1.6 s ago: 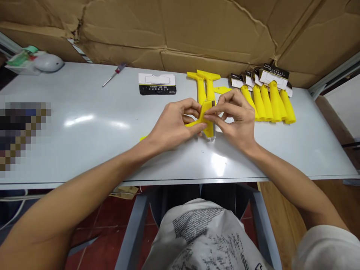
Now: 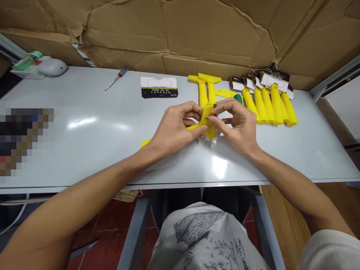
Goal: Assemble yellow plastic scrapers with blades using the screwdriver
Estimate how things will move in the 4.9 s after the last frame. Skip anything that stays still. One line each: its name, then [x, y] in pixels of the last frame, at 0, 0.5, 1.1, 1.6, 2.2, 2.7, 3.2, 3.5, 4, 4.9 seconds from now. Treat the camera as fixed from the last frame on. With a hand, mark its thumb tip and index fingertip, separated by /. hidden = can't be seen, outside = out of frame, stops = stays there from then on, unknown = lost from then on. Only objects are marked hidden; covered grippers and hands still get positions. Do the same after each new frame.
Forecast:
yellow plastic scraper with blade: [201, 124] [205, 123] [200, 123] [175, 85] [178, 116] [180, 119] [181, 118] [180, 115] [176, 116] [176, 114]
green and yellow screwdriver: [238, 100] [238, 100] [238, 100] [238, 100] [240, 110] [260, 80] [244, 96] [247, 92] [240, 94] [241, 92]
left hand: [219, 126]/[205, 121] [228, 125]/[206, 120] [220, 124]/[207, 121] [186, 72]/[167, 83] [203, 120]/[202, 117] [205, 131]/[203, 135] [207, 129]/[204, 133] [205, 129]/[203, 133] [209, 131]/[207, 135] [203, 126]/[203, 130]
right hand: [205, 120]/[210, 116] [211, 116]/[204, 118] [206, 118]/[218, 104] [219, 129]/[216, 130] [236, 111]/[235, 105] [249, 86]/[276, 30] [232, 102]/[252, 57] [194, 101]/[207, 47] [226, 92]/[243, 36] [272, 78]/[267, 51]

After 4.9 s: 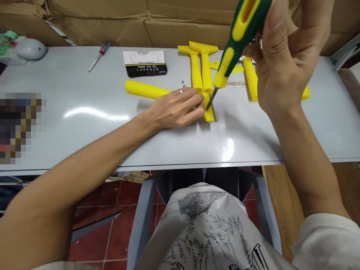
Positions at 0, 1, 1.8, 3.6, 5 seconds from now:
yellow plastic scraper with blade: [165, 94] [156, 89] [153, 85] [192, 125] [192, 125]
green and yellow screwdriver: [232, 49] [264, 72] [233, 112] hidden [249, 68]
left hand: [196, 107]/[197, 111] [191, 101]/[197, 107] [191, 103]/[197, 103] [204, 106]/[191, 104] [205, 109]/[192, 106]
right hand: [271, 11]/outside [257, 47]/[252, 34] [193, 87]/[215, 101] unknown

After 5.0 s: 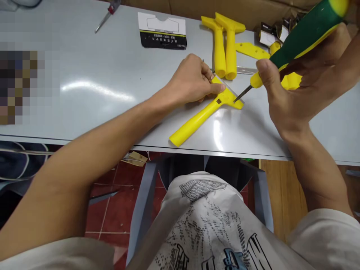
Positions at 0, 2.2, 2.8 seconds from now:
green and yellow screwdriver: [287, 54] [278, 61] [286, 60]
right hand: [265, 62]/[296, 37] [261, 67]/[309, 4] [303, 65]/[295, 23]

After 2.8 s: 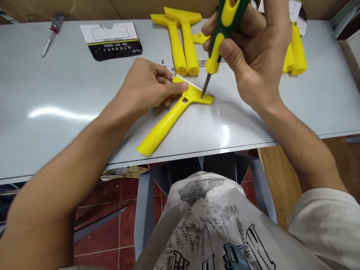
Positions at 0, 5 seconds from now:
green and yellow screwdriver: [219, 41] [216, 34]
left hand: [196, 90]/[178, 91] [202, 140]/[189, 118]
right hand: [223, 43]/outside [210, 71]/outside

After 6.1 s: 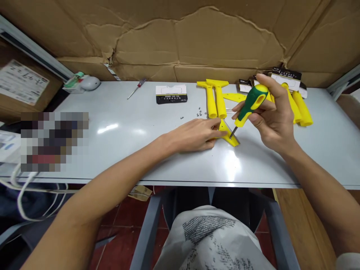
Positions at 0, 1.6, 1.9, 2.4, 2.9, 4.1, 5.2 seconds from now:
green and yellow screwdriver: [247, 110] hidden [253, 101] [253, 99] [249, 101] hidden [245, 118]
left hand: [212, 137]/[225, 135] [211, 137]/[226, 136] [213, 137]/[223, 134] [212, 136]/[221, 135] [212, 137]/[224, 133] [213, 141]/[221, 137] [217, 130]/[220, 115]

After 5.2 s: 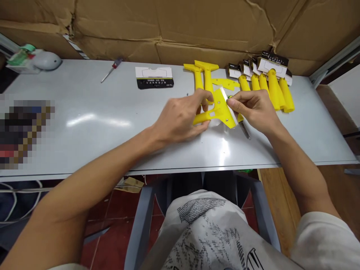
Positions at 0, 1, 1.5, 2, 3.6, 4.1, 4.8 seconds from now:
yellow plastic scraper with blade: [213, 113] [193, 86] [207, 111] [202, 111] hidden [201, 107] [204, 102]
left hand: [206, 118]/[209, 101] [193, 95]/[190, 67] [206, 117]/[206, 109] [200, 115]/[206, 108] unknown
right hand: [221, 104]/[227, 111] [213, 95]/[206, 98] [210, 95]/[211, 96] [207, 113]/[208, 100] [233, 72]/[236, 79] [220, 105]/[225, 96] [219, 99]/[220, 103]

